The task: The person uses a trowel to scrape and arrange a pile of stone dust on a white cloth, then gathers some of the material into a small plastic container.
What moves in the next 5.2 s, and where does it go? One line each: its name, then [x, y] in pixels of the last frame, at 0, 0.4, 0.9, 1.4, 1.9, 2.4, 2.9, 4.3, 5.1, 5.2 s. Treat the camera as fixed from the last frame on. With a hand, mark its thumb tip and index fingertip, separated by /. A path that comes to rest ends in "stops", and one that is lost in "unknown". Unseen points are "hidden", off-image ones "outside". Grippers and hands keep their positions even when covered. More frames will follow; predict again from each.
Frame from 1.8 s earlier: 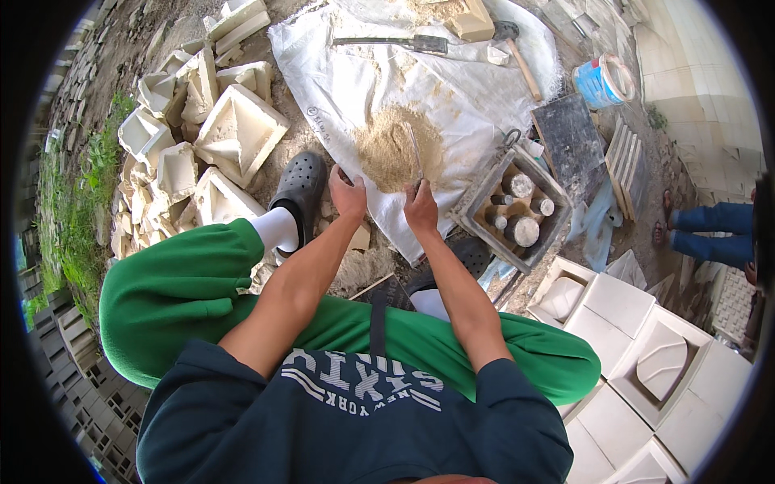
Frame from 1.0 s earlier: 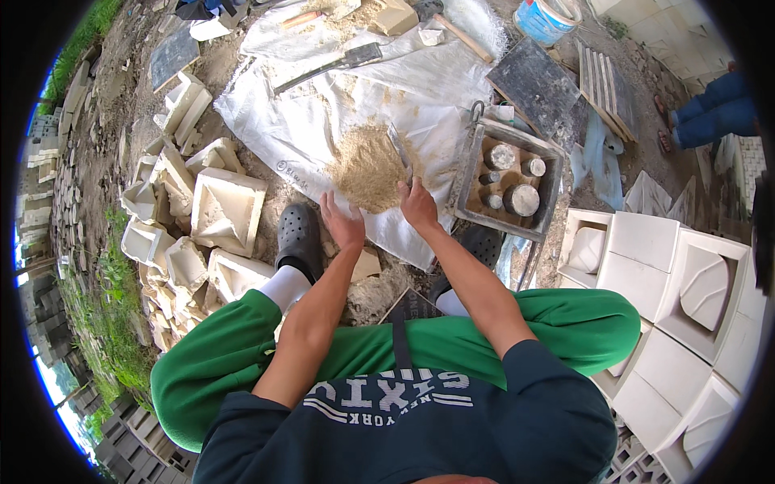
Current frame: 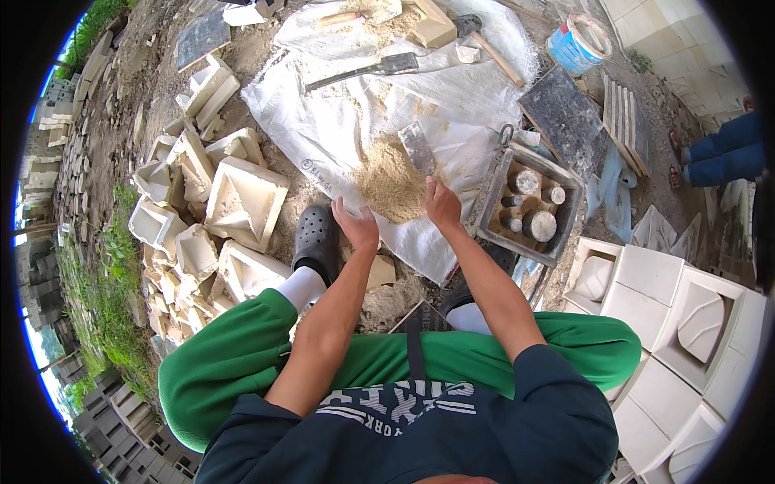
metal trowel: [419, 151] [414, 142] [396, 123] [411, 156] [412, 178] [411, 180] [448, 186] [406, 160] [449, 168] [452, 164]
left hand: [362, 206]/[340, 197] [362, 198]/[350, 194] [360, 198]/[353, 199] [359, 194]/[353, 195] [369, 195]/[353, 173] [370, 184]/[355, 166] [389, 177]/[377, 163] [373, 166]/[369, 165] [415, 167]/[414, 162] [406, 165]/[405, 158]
right hand: [429, 178]/[432, 186] [432, 153]/[437, 158] [416, 130]/[424, 134] [431, 157]/[439, 149] [410, 211]/[421, 201] [409, 213]/[420, 207] [438, 208]/[446, 212] [412, 191]/[424, 186] [443, 198]/[451, 198] [442, 198]/[451, 196]

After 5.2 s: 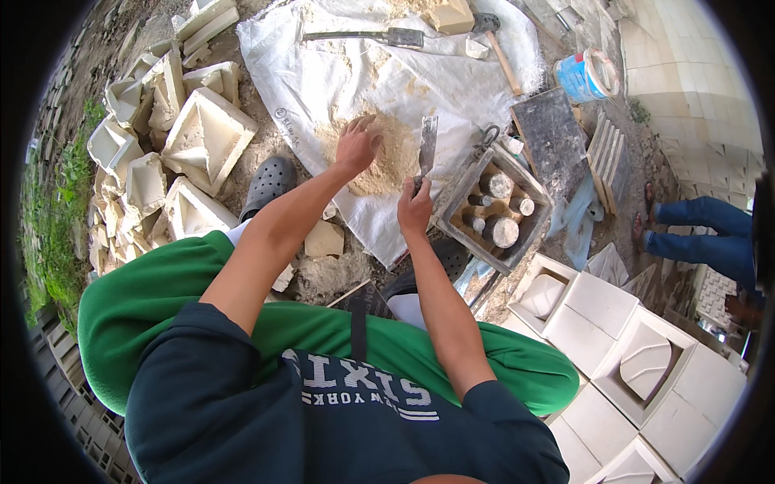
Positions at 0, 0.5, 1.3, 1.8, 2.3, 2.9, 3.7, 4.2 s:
metal trowel: [426, 149] [420, 148] [393, 154] [378, 158] [367, 165] [356, 170] [385, 155] [390, 144]
left hand: [380, 138]/[381, 132] [354, 153]/[350, 142] [368, 166]/[354, 142] [359, 166]/[343, 139] [333, 165]/[310, 150] [322, 171]/[306, 164] [333, 179]/[316, 172] [337, 170]/[317, 153]
right hand: [408, 180]/[417, 180] [402, 180]/[411, 181] [388, 186]/[398, 186] [379, 187]/[391, 182] [370, 193]/[383, 187] [363, 204]/[375, 196] [382, 184]/[394, 177] [387, 173]/[400, 168]

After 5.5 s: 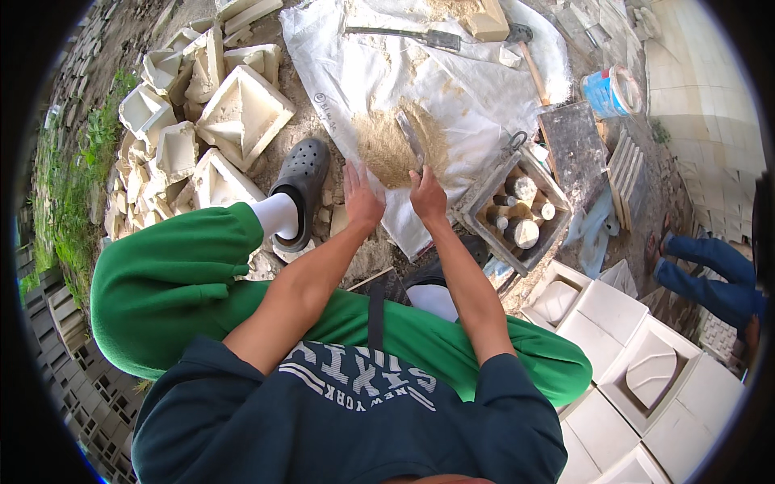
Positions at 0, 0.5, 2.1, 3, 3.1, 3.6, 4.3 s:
metal trowel: [412, 142] [397, 138] [426, 137] [412, 149] [409, 148] [394, 161] [399, 158]
left hand: [379, 188]/[362, 163] [362, 163]/[340, 151] [368, 163]/[362, 162] [367, 169]/[358, 165] [365, 170]/[356, 165] [360, 173]/[351, 165] [360, 176]/[349, 166]
right hand: [413, 172]/[424, 170] [399, 165]/[412, 165] [411, 171]/[423, 162] [413, 173]/[420, 174] [410, 179]/[420, 182] [402, 188]/[415, 185] [399, 185]/[413, 180]

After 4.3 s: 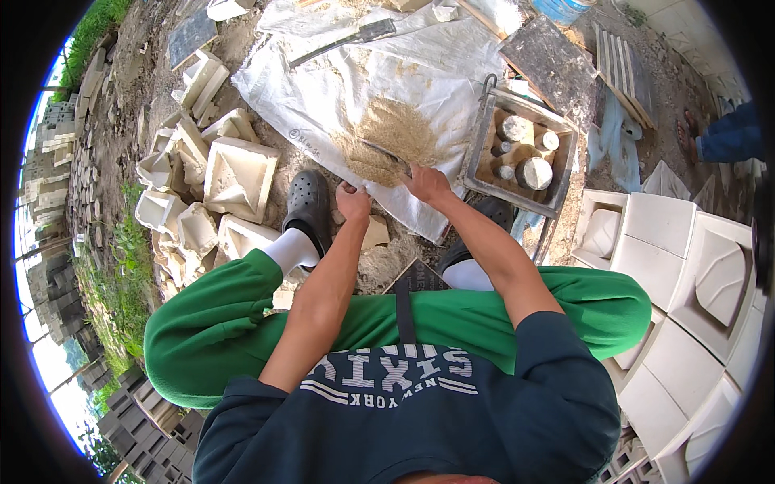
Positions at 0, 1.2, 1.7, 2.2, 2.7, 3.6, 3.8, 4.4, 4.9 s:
metal trowel: [389, 155] [412, 127] [408, 139] [399, 134] [396, 150] [389, 154] [396, 150] [394, 150] [421, 124]
left hand: [364, 187]/[351, 181] [366, 187]/[348, 182] [365, 185]/[346, 180] [383, 178]/[363, 155] [383, 171]/[351, 147] [371, 179]/[340, 153] unknown
right hand: [400, 179]/[413, 169] [410, 147]/[425, 149] [408, 160]/[423, 166] [400, 165]/[413, 164] [404, 174]/[417, 167] [402, 174]/[415, 171] [407, 175]/[421, 172] [405, 175]/[419, 176] [418, 151]/[430, 158]

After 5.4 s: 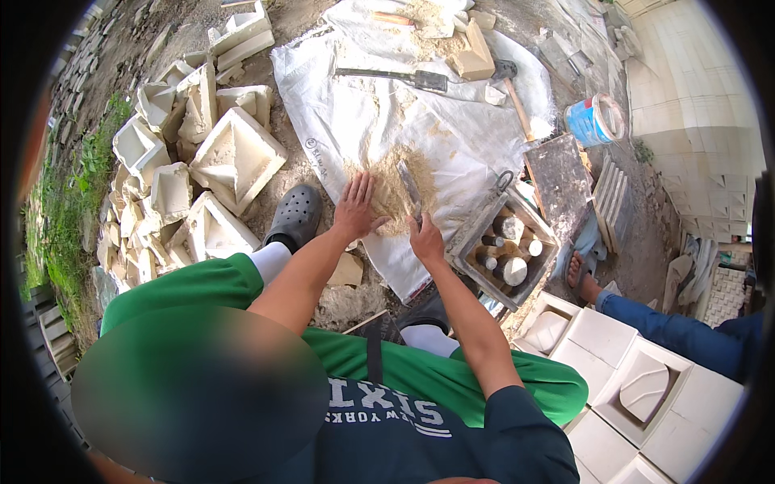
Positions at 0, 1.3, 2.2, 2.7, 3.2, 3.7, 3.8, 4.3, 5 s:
metal trowel: [411, 190] [393, 208] [375, 202] [381, 190] [413, 203] stops
left hand: [390, 220]/[371, 179] [353, 204]/[339, 182] [349, 215]/[333, 193] [347, 216]/[331, 193] [352, 217]/[334, 194] [353, 221]/[335, 198] [356, 222]/[337, 199] unknown
right hand: [412, 218]/[422, 219] [390, 235]/[401, 233] [380, 231]/[393, 228] [380, 223]/[392, 215] [403, 234]/[415, 228] [409, 235]/[424, 229] [408, 238]/[423, 233] stops

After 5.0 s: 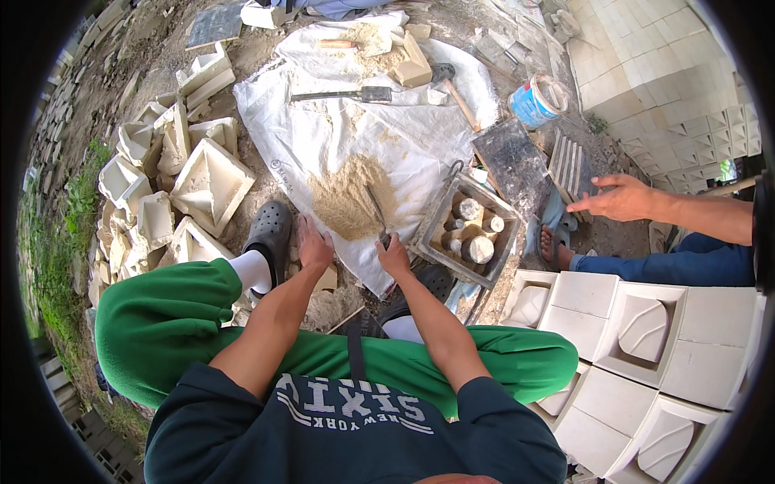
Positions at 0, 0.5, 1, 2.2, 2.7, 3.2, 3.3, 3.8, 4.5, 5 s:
metal trowel: [377, 211] [390, 201] [396, 176] [363, 167] [333, 168] [378, 160] [370, 177] [362, 186] [360, 195] [356, 198]
left hand: [326, 234]/[306, 214] [325, 229]/[309, 207] [326, 199]/[308, 179] [313, 198]/[299, 184] [295, 194]/[281, 184] [294, 193]/[282, 184] [295, 195]/[286, 185] [339, 212]/[326, 189] [332, 232]/[318, 205] [329, 234]/[313, 210]
right hand: [376, 242]/[390, 235] [384, 231]/[393, 229] [395, 194]/[399, 201] [387, 172]/[390, 173] [359, 170]/[359, 165] [395, 174]/[398, 173] [390, 185]/[393, 183] [363, 219]/[374, 212] [363, 218]/[374, 213] [360, 222]/[370, 219]

